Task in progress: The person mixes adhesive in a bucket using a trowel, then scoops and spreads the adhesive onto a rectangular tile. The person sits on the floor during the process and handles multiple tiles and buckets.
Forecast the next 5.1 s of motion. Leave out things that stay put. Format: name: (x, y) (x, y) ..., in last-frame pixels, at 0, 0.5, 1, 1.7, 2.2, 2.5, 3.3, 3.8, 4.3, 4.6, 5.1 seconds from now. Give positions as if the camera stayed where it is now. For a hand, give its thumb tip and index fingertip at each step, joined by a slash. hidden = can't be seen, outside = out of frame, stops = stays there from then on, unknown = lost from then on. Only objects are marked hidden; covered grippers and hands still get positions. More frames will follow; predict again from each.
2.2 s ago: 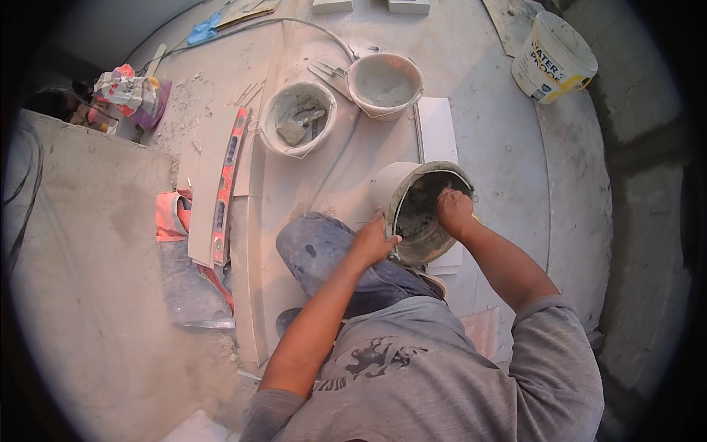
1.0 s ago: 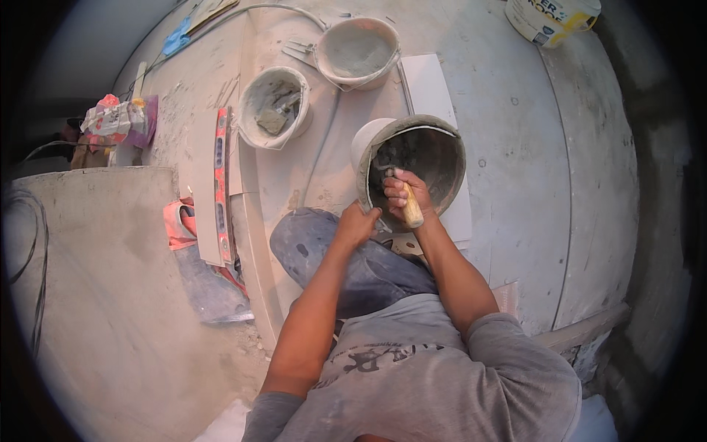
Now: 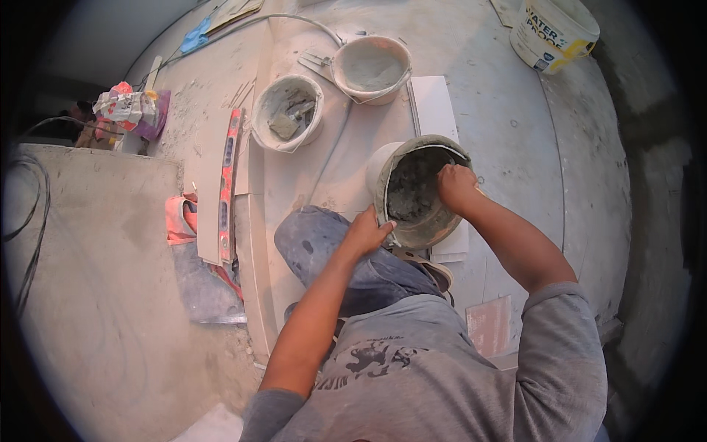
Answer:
grey adhesive bucket: (421, 191) (409, 187) (408, 184) (389, 174) (401, 182) (351, 267) (441, 133) (460, 28) (465, 60) (469, 52) (486, 41)
wooden-handled trowel: (444, 171) (433, 213) (405, 183) outside stops
left hand: (389, 225)/(379, 209) (375, 212)/(375, 215) (373, 208)/(373, 205) (359, 199)/(352, 204) (381, 213)/(373, 222) (340, 295)/(340, 300) (444, 166)/(445, 180) (474, 47)/(470, 53) (485, 76)/(476, 84) (489, 66)/(480, 76) (497, 53)/(484, 62)
right hand: (448, 189)/(449, 188) (432, 223)/(435, 224) (413, 173)/(403, 183) (466, 152)/(440, 179) (554, 322)/(560, 321) (608, 392)/(606, 397) (624, 82)/(620, 89) (569, 46)/(564, 49) (566, 81)/(563, 81) (570, 86)/(567, 84) (556, 29)/(558, 32)

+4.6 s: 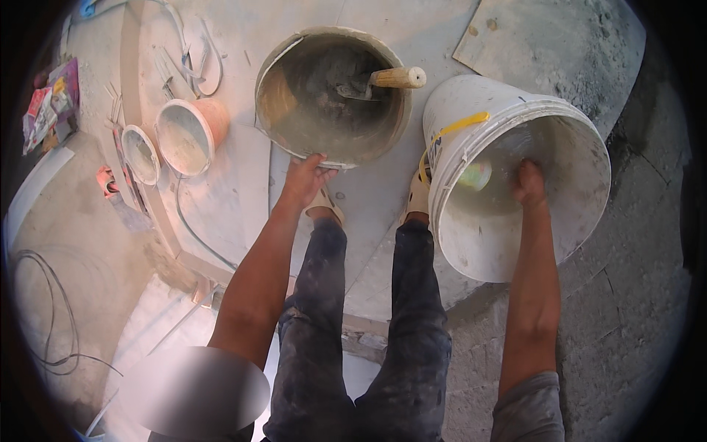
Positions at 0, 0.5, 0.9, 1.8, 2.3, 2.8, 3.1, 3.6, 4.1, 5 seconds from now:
grey adhesive bucket: (333, 97) (354, 106) (358, 99) (344, 112) (353, 116) (366, 117) (365, 121) (354, 123) (358, 123) (374, 121)
wooden-handled trowel: (376, 82) (376, 82) (376, 82) (375, 98) (381, 142) (380, 127) (380, 141) (395, 154) (362, 165) (399, 130)
left hand: (323, 154)/(318, 146) (328, 159)/(317, 147) (324, 143)/(309, 131) (316, 148)/(303, 137) (320, 143)/(305, 128) (322, 149)/(307, 135) (322, 154)/(308, 141) (317, 154)/(308, 143) (317, 153)/(313, 142) (340, 148)/(329, 138)
right hand: (515, 165)/(514, 159) (531, 148)/(523, 159) (444, 151)/(424, 143) (374, 120)/(386, 116) (371, 146)/(390, 154) (394, 162)/(404, 145) (389, 171)/(399, 161) (387, 167)/(393, 170) (352, 159)/(343, 162) (379, 124)/(378, 122)

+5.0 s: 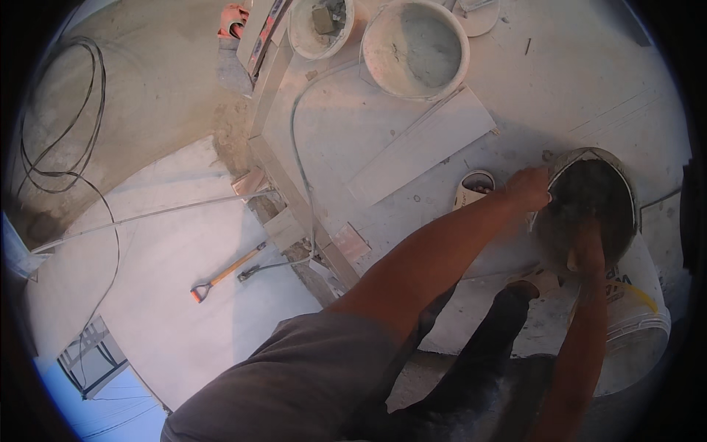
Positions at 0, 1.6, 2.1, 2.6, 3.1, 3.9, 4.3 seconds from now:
wooden-handled trowel: (585, 227) (588, 190) (592, 189) (565, 216) (582, 215) (570, 254) (583, 229)
left hand: (546, 202)/(539, 181) (545, 201)/(542, 180) (546, 195)/(541, 179) (547, 196)/(537, 174) (548, 194)/(536, 176) (545, 198)/(534, 179) (542, 197)/(527, 171)
right hand: (579, 210)/(576, 204) (573, 227)/(591, 205) (575, 224)/(589, 197) (560, 254)/(574, 230) (562, 259)/(583, 239) (559, 251)/(560, 253) (594, 218)/(576, 203)

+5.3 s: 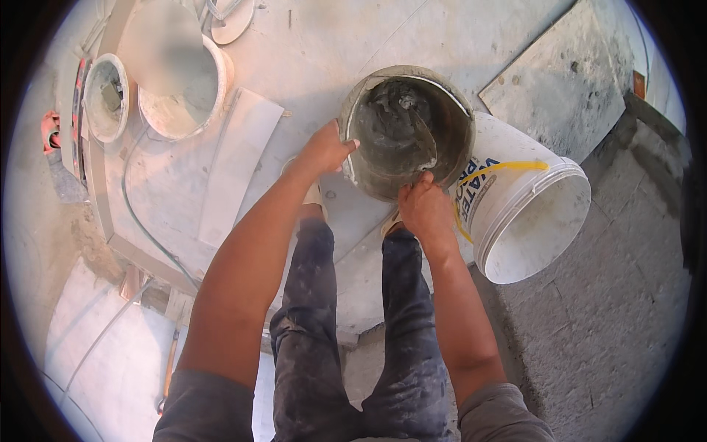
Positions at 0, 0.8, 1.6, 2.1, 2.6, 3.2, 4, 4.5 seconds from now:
grey adhesive bucket: (407, 133) (383, 125) (372, 123) (371, 124) (393, 127) (394, 123) (403, 122) (396, 157)
wooden-handled trowel: (425, 155) (411, 218) (413, 224) (501, 251) (479, 176) (495, 199) (522, 246) (544, 225)
left hand: (357, 141)/(338, 132) (347, 136)/(333, 129) (341, 136)/(325, 125) (330, 134)/(310, 120) (374, 108)/(352, 89) (390, 105)/(355, 66) (387, 92)/(373, 66) (441, 222)/(422, 216)
right hand: (409, 188)/(422, 186) (423, 241)/(429, 234) (417, 253)/(420, 256) (514, 271)/(512, 269) (472, 183)/(473, 174) (482, 207)/(481, 204) (521, 261)/(520, 266) (535, 248)/(535, 252)

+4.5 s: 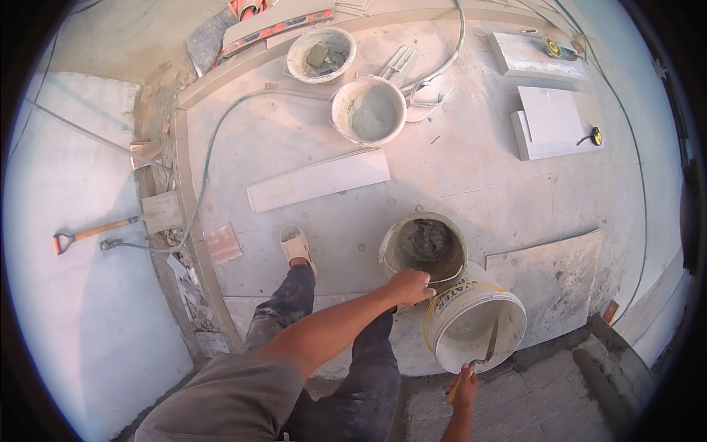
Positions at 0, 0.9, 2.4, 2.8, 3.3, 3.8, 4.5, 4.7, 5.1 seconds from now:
grey adhesive bucket: (423, 252) (211, 170) (263, 103) stops
wooden-handled trowel: (479, 356) (408, 326) (253, 135) (258, 70) (243, 70) (238, 71) (231, 72) (233, 72) (233, 88)
long beige tile: (276, 15) (276, 15) (276, 15) (276, 15) (275, 20) (290, 16) (287, 14) (292, 9) (296, 11)
red spirit level: (278, 30) (278, 30) (278, 30) (278, 30) (269, 32) (279, 28) (268, 21) stops
left hand: (433, 291)/(422, 285) (206, 164)/(200, 182) (157, 44)/(159, 45) (161, 42)/(168, 41) (271, 47)/(271, 33) (285, 40)/(283, 25) (282, 26)/(279, 12) (275, 25)/(270, 12) (285, 22)/(281, 7)
right hand: (464, 368)/(462, 374) (407, 324)/(412, 328) (238, 134)/(249, 157) (236, 90)/(245, 101) (235, 75)/(236, 83) (228, 79)/(230, 85) (219, 76)/(233, 81) (218, 79)/(233, 84) (205, 108)/(225, 99)

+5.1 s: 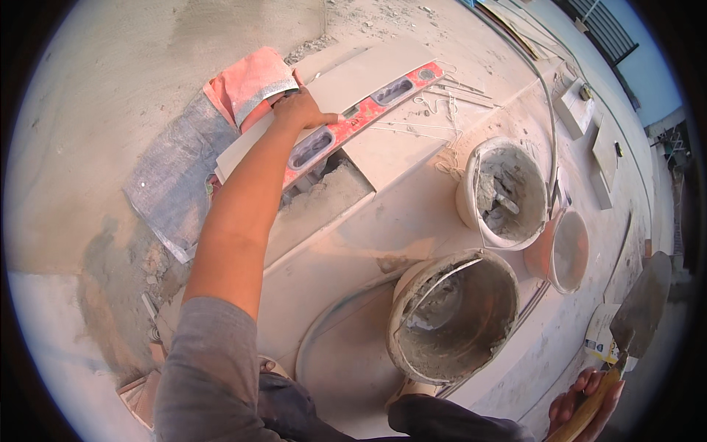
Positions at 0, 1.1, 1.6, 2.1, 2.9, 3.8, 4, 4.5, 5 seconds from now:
wooden-handled trowel: (624, 348) (617, 388) (618, 385) (515, 337) (470, 297) (454, 317) (471, 327) (504, 329) (495, 299)
long beige tile: (326, 97) (323, 93) (312, 100) (255, 191) (321, 258) (185, 236) (252, 261) (334, 280) (319, 299)
red spirit level: (348, 123) (375, 136) stops
left hand: (337, 121)/(304, 91) (332, 122)/(296, 90) (320, 95)/(284, 82) (175, 220)/(266, 209) (251, 354)/(319, 306) (169, 352)/(217, 291) (220, 373)/(247, 324) (274, 352)/(267, 317) (295, 352)/(277, 316)
right hand: (602, 410)/(620, 371) (606, 430)/(580, 418) (601, 435)/(576, 420) (518, 390)/(529, 373) (473, 318)/(483, 316) (472, 336)/(468, 337) (492, 347)/(485, 340) (519, 354)/(508, 345) (529, 333)/(518, 315)

